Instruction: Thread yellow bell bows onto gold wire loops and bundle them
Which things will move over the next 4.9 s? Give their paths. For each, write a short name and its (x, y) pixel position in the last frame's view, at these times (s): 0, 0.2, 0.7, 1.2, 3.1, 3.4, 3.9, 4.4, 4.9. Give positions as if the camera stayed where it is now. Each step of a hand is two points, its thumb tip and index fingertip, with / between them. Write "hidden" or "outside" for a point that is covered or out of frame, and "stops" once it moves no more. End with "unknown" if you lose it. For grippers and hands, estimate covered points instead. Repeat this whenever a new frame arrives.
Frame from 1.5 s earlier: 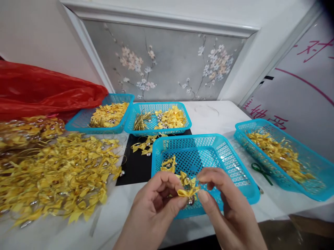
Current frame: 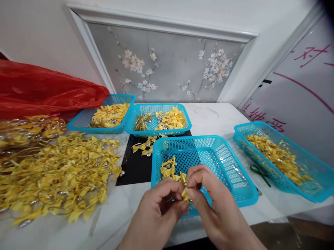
yellow bell bow with gold loop: (186, 193) (185, 191) (186, 196) (191, 201) hidden hidden hidden hidden hidden
yellow bell bow with gold loop: hidden hidden hidden hidden hidden hidden (187, 181) (185, 197) (190, 190)
left hand: (187, 201)/(188, 205) (192, 201)/(189, 205) (192, 204)/(192, 192) (185, 196)/(187, 203) unknown
right hand: (190, 187)/(191, 196) (191, 185)/(189, 191) (194, 189)/(196, 199) (200, 196)/(199, 205) (304, 157)/(299, 149) (228, 165)/(222, 162) (193, 172)/(190, 181) (186, 172)/(187, 182) (197, 171)/(193, 167)

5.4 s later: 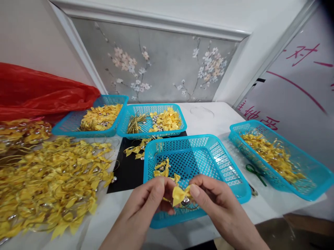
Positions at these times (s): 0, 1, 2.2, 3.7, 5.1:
yellow bell bow with gold loop: (182, 196) (182, 187) (184, 195) (188, 204) (183, 213)
left hand: (168, 180)/(179, 190) (174, 186)/(173, 203) (178, 191)/(181, 203) (184, 216)/(183, 199) (180, 196)/(181, 223)
right hand: (189, 185)/(190, 203) (173, 199)/(176, 227) (187, 204)/(188, 218) (194, 193)/(200, 215) (188, 198)/(194, 222)

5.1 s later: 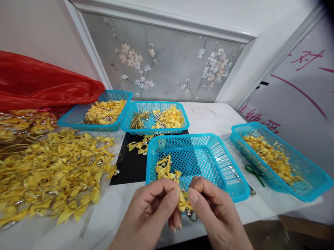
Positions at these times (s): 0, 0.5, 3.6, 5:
yellow bell bow with gold loop: (185, 203) (182, 209) (186, 220) (184, 211)
right hand: (190, 190)/(195, 212) (184, 193)/(191, 216) (199, 214)/(192, 219) (206, 206)/(196, 202)

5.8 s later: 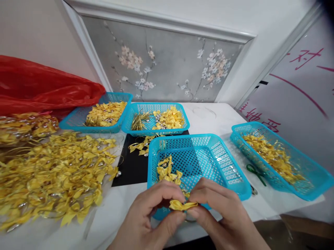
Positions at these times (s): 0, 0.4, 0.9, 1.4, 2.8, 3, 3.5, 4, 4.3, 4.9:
yellow bell bow with gold loop: (183, 206) (141, 162) (141, 144) hidden hidden hidden hidden hidden hidden hidden
yellow bell bow with gold loop: hidden hidden hidden (183, 181) (184, 178) (182, 181) (182, 175) (177, 173) (179, 178) (173, 190)
left hand: (184, 216)/(187, 205) (141, 166)/(142, 165) (148, 143)/(147, 139) (149, 160)/(153, 156) (183, 181)/(178, 164) (179, 179)/(176, 164) (185, 182)/(180, 171) (181, 180)/(176, 171) (184, 186)/(180, 177) (174, 172)/(177, 169)
right hand: (188, 207)/(186, 213) (185, 173)/(178, 166) (188, 183)/(181, 184) (190, 177)/(189, 186) (194, 174)/(188, 169) (190, 181)/(185, 185) (197, 175)/(192, 165) (194, 184)/(192, 181) (193, 184)/(188, 192) (185, 193)/(174, 191)

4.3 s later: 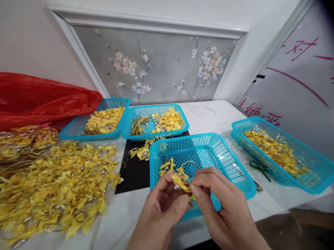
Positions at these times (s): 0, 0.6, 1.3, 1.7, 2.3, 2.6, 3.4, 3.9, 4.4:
yellow bell bow with gold loop: (181, 183) (176, 195) (186, 188) (188, 189) (186, 190) (184, 192) (191, 192) (187, 196) (187, 195)
left hand: (187, 190)/(182, 181) (176, 176)/(178, 173) (190, 191)/(189, 194) (190, 191)/(190, 193) (183, 187)/(182, 183) (177, 181)/(180, 193) (181, 185)/(182, 199) (182, 183)/(181, 199) (183, 185)/(184, 200)
right hand: (195, 187)/(191, 197) (189, 196)/(177, 196) (195, 193)/(192, 199) (199, 189)/(197, 201) (195, 188)/(198, 201) (193, 187)/(195, 200) (183, 202)/(190, 222) (191, 200)/(194, 212) (193, 192)/(191, 187)

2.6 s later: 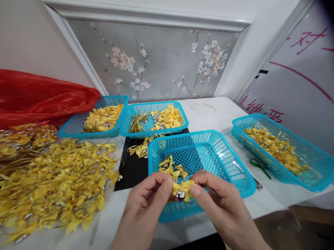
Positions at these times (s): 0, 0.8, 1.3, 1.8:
yellow bell bow with gold loop: (182, 191) (189, 191) (185, 195) (185, 193)
left hand: (175, 179)/(177, 191) (179, 184)/(180, 197) (180, 182)/(179, 198) (180, 183)/(181, 198)
right hand: (191, 185)/(192, 198) (180, 201)/(187, 220) (188, 198)/(192, 210) (190, 191)/(189, 185)

